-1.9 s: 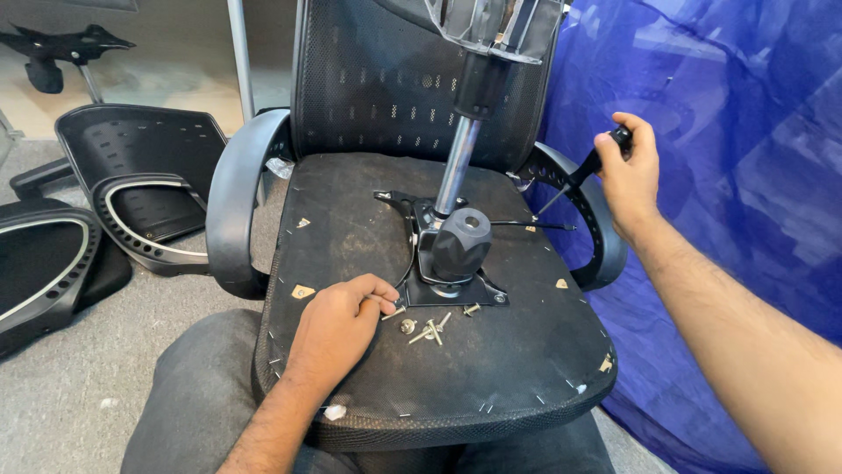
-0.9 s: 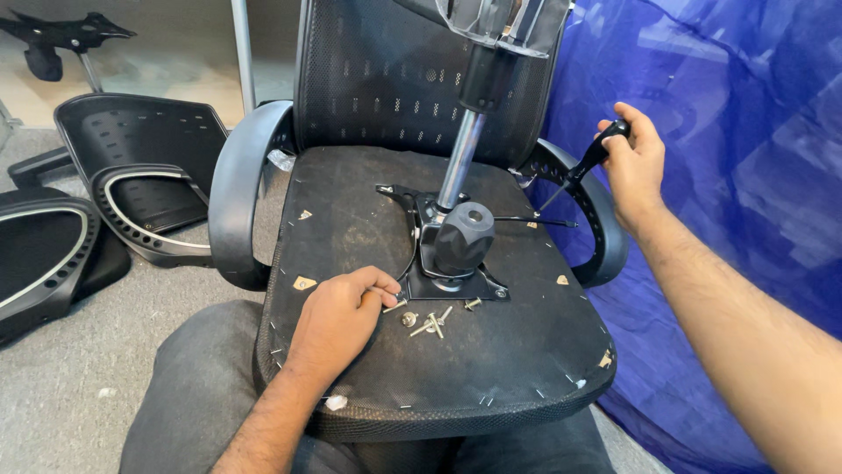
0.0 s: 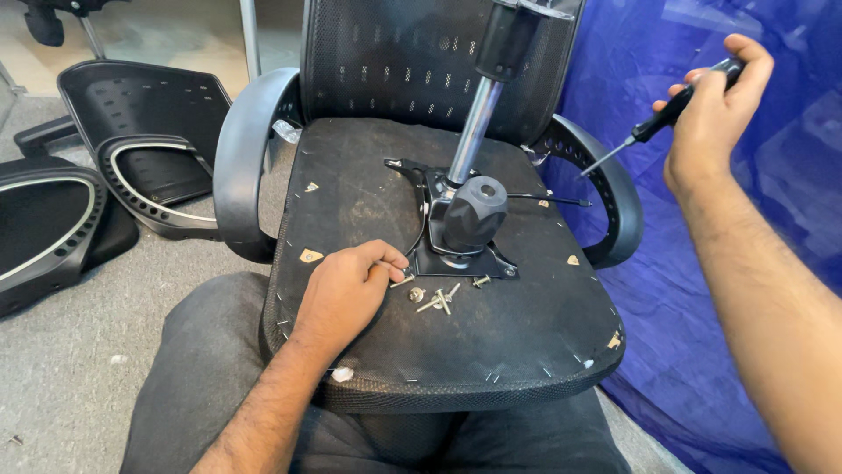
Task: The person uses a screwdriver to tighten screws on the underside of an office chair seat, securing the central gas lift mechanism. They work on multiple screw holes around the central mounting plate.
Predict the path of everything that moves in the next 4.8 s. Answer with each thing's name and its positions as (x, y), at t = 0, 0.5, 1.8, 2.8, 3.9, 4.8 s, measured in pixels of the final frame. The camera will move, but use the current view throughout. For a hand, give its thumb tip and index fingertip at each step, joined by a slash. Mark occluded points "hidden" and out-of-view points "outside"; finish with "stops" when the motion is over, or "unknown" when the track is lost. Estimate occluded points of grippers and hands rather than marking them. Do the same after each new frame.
black-handled screwdriver: (658, 121) (569, 200) (552, 180) stops
right hand: (701, 86)/(725, 45) (551, 179)/(561, 182) (541, 192)/(554, 185) (546, 193)/(548, 189) (545, 192)/(554, 181) (544, 191)/(551, 188)

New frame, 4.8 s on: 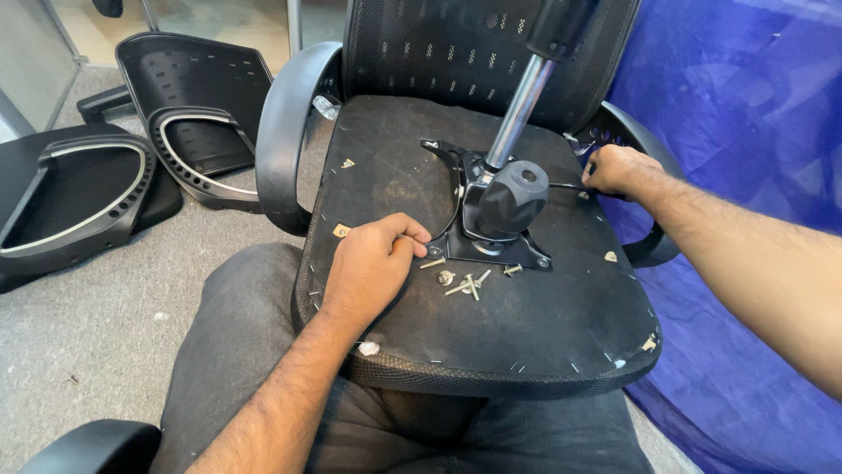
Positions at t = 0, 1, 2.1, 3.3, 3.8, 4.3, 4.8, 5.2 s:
black-handled screwdriver: (591, 169) (593, 169) (551, 253) (502, 212) (383, 146) (375, 149) (373, 158) (372, 157)
silver screw: (429, 144) (429, 144) (429, 144) (429, 144) (429, 144) (434, 143) (429, 126) (438, 158)
silver screw: (584, 188) (586, 189) (519, 262) hidden hidden hidden hidden hidden
left hand: (404, 237)/(423, 238) (405, 239)/(424, 240) (426, 253)/(434, 248) (490, 250)/(485, 223) (401, 183)/(389, 153) (389, 173)/(371, 151) (390, 178)/(376, 158) (389, 177)/(376, 158)
right hand: (584, 182)/(592, 180) (591, 181)/(593, 177) (527, 267)/(533, 267) (490, 158)/(491, 129) (445, 80)/(437, 58) (436, 148)/(424, 138) (430, 130)/(426, 125) (433, 211)/(425, 205)

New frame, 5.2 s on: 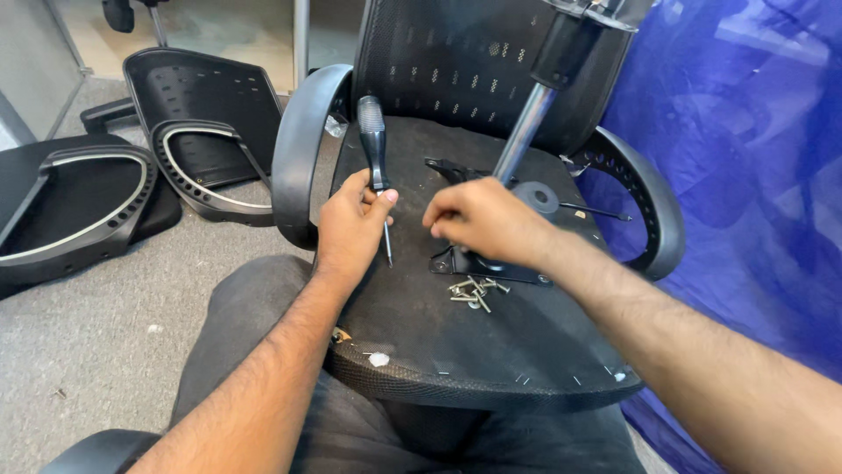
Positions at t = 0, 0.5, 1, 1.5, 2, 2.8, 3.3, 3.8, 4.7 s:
black-handled screwdriver: (378, 174) (378, 167) (376, 119) (391, 111) (395, 107) (386, 106) (384, 109) (379, 108) (389, 108)
silver screw: (439, 176) (450, 221) (464, 275) stops
left hand: (394, 194)/(381, 175) (392, 193)/(376, 170) (385, 145)/(368, 116) (376, 146)/(379, 120) (381, 141)/(374, 137) (378, 141)/(377, 106) (378, 142)/(374, 122) (380, 139)/(374, 119) (379, 138)/(380, 114)
right hand: (437, 229)/(429, 222) (447, 271)/(443, 267) (421, 116)/(419, 88) (391, 73)/(403, 44) (394, 68)/(406, 45) (383, 75)/(387, 23) (391, 75)/(387, 37) (396, 66)/(383, 34) (409, 51)/(391, 35)

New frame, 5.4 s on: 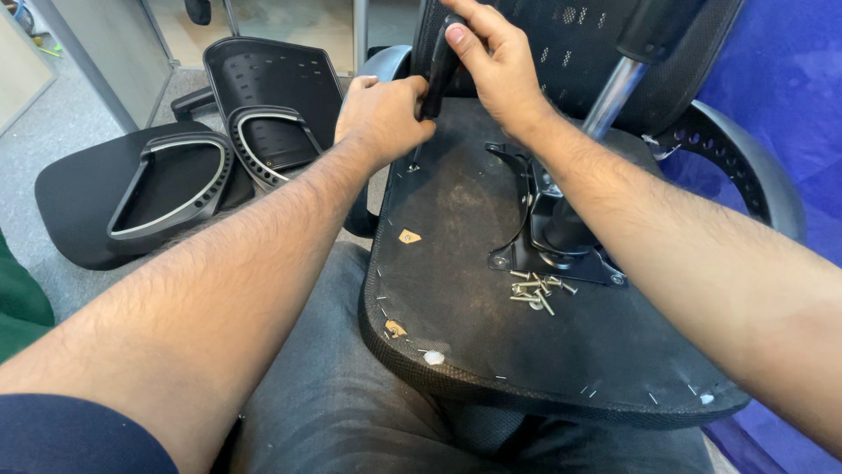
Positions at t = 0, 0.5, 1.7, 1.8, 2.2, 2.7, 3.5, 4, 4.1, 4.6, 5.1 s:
right hand: (450, 29)/(442, 1) (461, 31)/(446, 14) (458, 29)/(442, 6) (453, 31)/(437, 12) (452, 35)/(438, 20) (453, 34)/(438, 10) (458, 34)/(443, 8) (465, 30)/(444, 14) (459, 30)/(441, 25) (455, 38)/(438, 29) (452, 38)/(434, 33)

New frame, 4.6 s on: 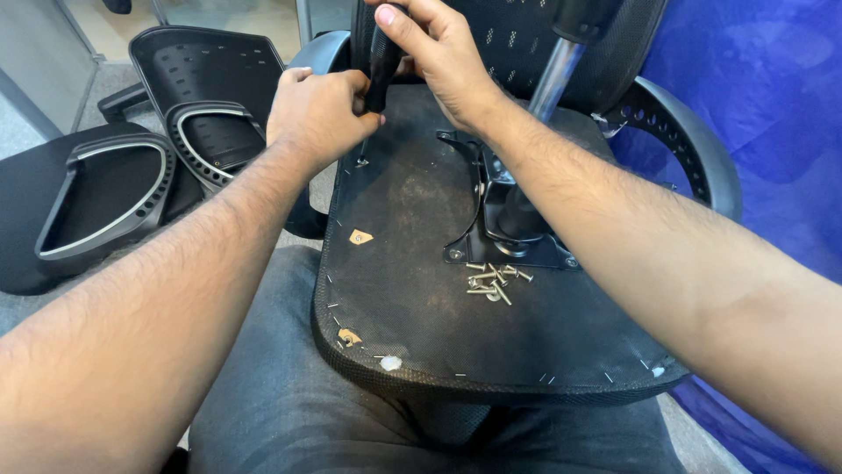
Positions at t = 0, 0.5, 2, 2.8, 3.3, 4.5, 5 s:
right hand: (388, 19)/(370, 9) (384, 18)/(366, 13) (381, 27)/(369, 11) (383, 25)/outside (375, 36)/(365, 2) (373, 42)/(364, 2) (373, 43)/(365, 1)

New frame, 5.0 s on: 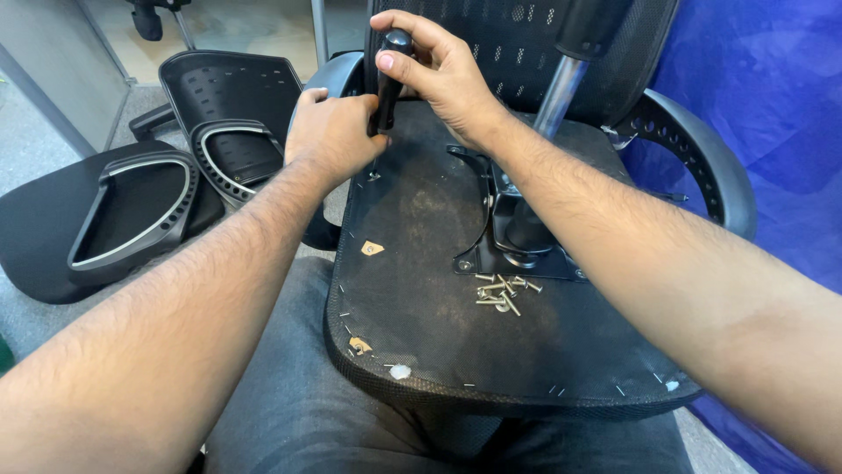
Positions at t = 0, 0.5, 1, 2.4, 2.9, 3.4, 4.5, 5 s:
left hand: (387, 141)/(376, 122) (388, 138)/(378, 123) (387, 139)/(377, 124) (387, 139)/(377, 118) (388, 139)/(378, 117) (388, 137)/(377, 113) (386, 138)/(381, 106) (387, 135)/(381, 102)
right hand: (382, 63)/(375, 24) (380, 69)/(376, 24) (378, 74)/(375, 22) (393, 50)/(382, 15) (397, 44)/(384, 14) (387, 53)/(377, 13) (397, 48)/(386, 18) (400, 43)/(389, 11)

